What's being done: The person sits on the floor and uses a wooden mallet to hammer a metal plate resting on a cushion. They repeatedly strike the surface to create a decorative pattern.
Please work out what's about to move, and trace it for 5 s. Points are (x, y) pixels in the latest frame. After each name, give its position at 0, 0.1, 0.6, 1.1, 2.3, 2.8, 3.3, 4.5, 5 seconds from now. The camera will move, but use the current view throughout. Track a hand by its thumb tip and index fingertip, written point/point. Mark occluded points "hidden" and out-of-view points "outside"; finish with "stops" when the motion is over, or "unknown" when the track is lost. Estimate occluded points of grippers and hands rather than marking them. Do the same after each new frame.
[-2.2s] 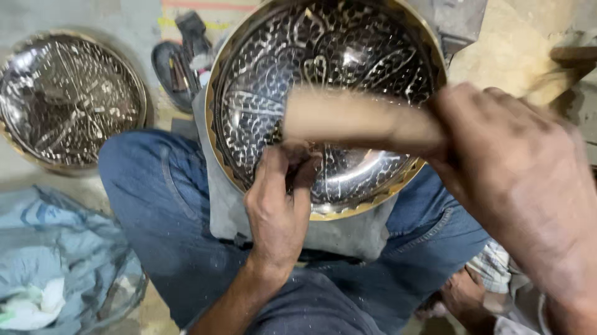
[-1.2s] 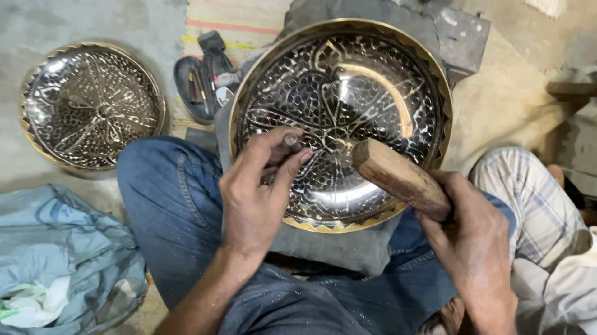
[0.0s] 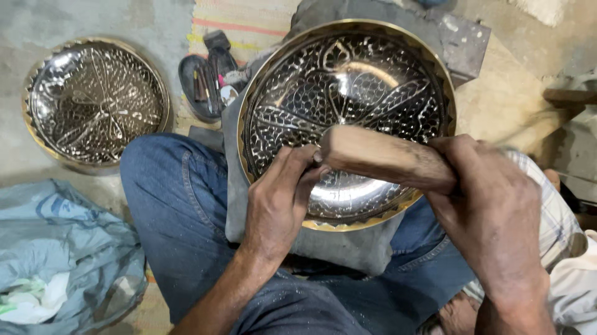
wooden mallet: (394, 160) (397, 158) (388, 154) (404, 141) (385, 163) (386, 165) (390, 157) (414, 145) (391, 168)
right hand: (423, 178)/(438, 150) (425, 179)/(441, 150) (425, 169)/(446, 148) (427, 173)/(449, 143) (420, 172)/(445, 157) (422, 172)/(441, 150) (426, 180)/(445, 158) (432, 180)/(454, 156) (431, 186)/(452, 161)

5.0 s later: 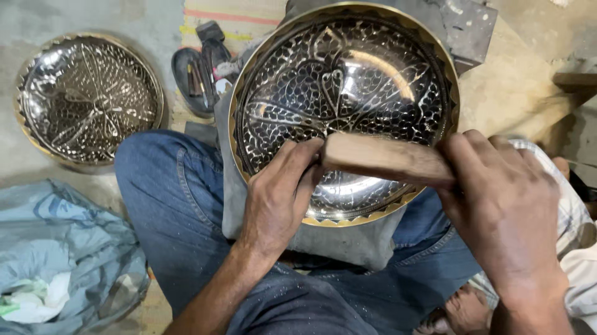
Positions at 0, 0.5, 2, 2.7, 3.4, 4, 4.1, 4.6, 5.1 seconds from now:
wooden mallet: (394, 159) (391, 159) (514, 158) (412, 165) (402, 178) (434, 144) (435, 143) (460, 140) (405, 174)
small metal punch: (319, 156) (320, 157) (341, 149) (340, 148) (334, 152) (336, 142) (337, 144) (342, 153) (346, 150)
engraved brass-rimmed metal plate: (344, 114) (344, 114) (344, 114) (344, 114) (344, 114) (324, 120) (324, 119) (316, 120) (316, 114)
left hand: (315, 168)/(319, 140) (316, 169)/(319, 144) (332, 166)/(338, 132) (329, 164)/(339, 133) (323, 169)/(334, 144) (331, 160)/(340, 136) (328, 165)/(338, 142) (335, 170)/(349, 151) (332, 166)/(349, 147)
right hand: (435, 177)/(456, 151) (431, 181)/(455, 161) (434, 187)/(474, 162) (434, 207)/(459, 179) (431, 211)/(456, 181) (415, 176)/(443, 152) (415, 170)/(442, 149) (418, 157)/(453, 147) (415, 208)/(434, 171)

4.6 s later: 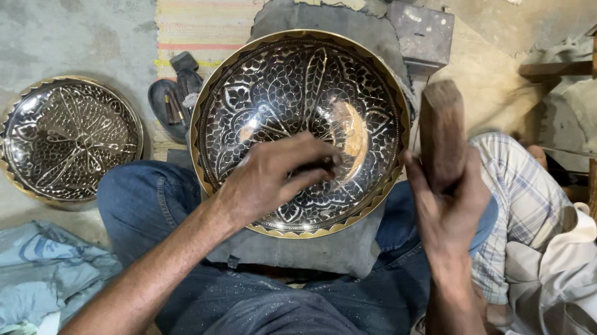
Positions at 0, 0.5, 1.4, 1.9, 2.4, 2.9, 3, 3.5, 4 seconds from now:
wooden mallet: (443, 138) (395, 176) (411, 175) (439, 167) (431, 164) (387, 174) (424, 168) (414, 160) (389, 172)
right hand: (406, 158)/(437, 145) (410, 209)/(423, 170) (419, 206)/(434, 182) (418, 196)/(436, 173) (414, 197)/(440, 173) (418, 202)/(435, 180) (419, 202)/(434, 176) (412, 192)/(438, 176) (417, 199)/(431, 173)

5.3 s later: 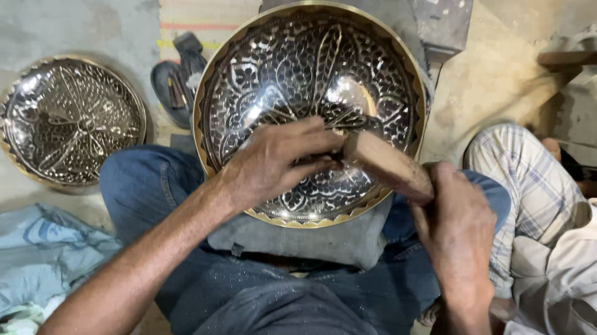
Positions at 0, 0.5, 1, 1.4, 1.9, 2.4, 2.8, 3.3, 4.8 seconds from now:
wooden mallet: (392, 167) (397, 160) (403, 162) (414, 170) (440, 169) (478, 169) (418, 171) (434, 175) (432, 170)
small metal punch: (337, 154) (332, 131) (344, 149) (347, 146) (349, 148) (351, 145) (353, 147) (355, 147) (349, 138)
left hand: (332, 171)/(346, 150) (332, 151)/(341, 126) (335, 162)/(352, 140) (336, 162)/(354, 138) (335, 164)/(353, 140) (337, 162)/(353, 138) (339, 166)/(360, 139) (339, 167)/(361, 140) (340, 159)/(355, 136)
right hand: (416, 200)/(426, 178) (416, 187)/(431, 154) (425, 190)/(441, 168) (422, 186)/(439, 176) (425, 190)/(440, 178) (423, 183)/(446, 169) (420, 184)/(438, 175) (422, 190)/(437, 178) (416, 192)/(439, 177)

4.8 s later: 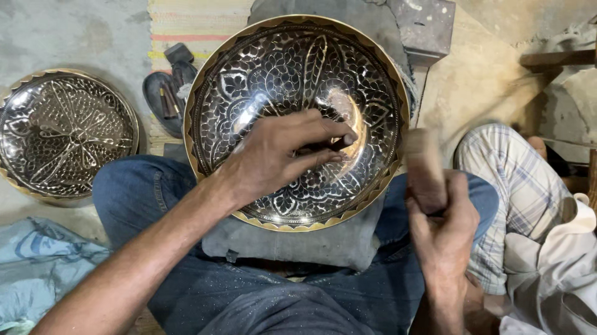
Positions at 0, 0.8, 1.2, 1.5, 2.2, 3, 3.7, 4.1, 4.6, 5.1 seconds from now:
wooden mallet: (425, 171) (428, 150) (414, 148) (391, 156) (504, 158) (398, 162) (392, 170) (441, 176) (405, 163) (411, 164)
left hand: (334, 163)/(348, 139) (332, 161)/(343, 139) (332, 160)/(344, 138) (331, 159)/(340, 136) (336, 159)/(348, 133) (336, 162)/(352, 132) (338, 164)/(359, 136) stops
right hand: (411, 193)/(433, 177) (411, 177)/(437, 165) (411, 185)/(432, 163) (419, 190)/(433, 162) (430, 164)/(453, 160) (414, 186)/(433, 173) (410, 197)/(425, 185) (416, 185)/(429, 178) (417, 187)/(432, 176) (422, 185)/(437, 179)

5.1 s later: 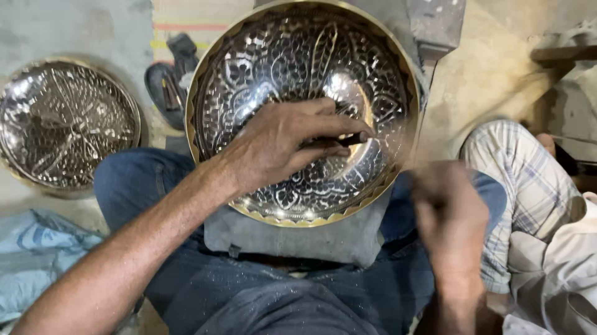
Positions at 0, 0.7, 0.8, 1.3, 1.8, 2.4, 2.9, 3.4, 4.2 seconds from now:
wooden mallet: (415, 160) (398, 167) (447, 166) (403, 169) (414, 170) (405, 172) (447, 167) (439, 138) (396, 159)
small metal punch: (354, 139) (350, 141) (355, 141) (354, 143) (358, 143) (360, 144) (322, 99) (337, 127) (329, 141)
left hand: (342, 160)/(367, 133) (343, 161)/(371, 133) (338, 161)/(367, 136) (341, 163)/(373, 135) (340, 160)/(371, 137) (344, 161)/(376, 136) (329, 120)/(342, 98) (331, 148)/(342, 120) (324, 159)/(334, 139)
right hand: (425, 182)/(440, 176) (416, 192)/(428, 176) (417, 193)/(433, 176) (412, 194)/(432, 175) (408, 192)/(436, 170) (408, 190)/(430, 174) (398, 186)/(419, 176) (401, 153)/(429, 134) (411, 192)/(421, 150)

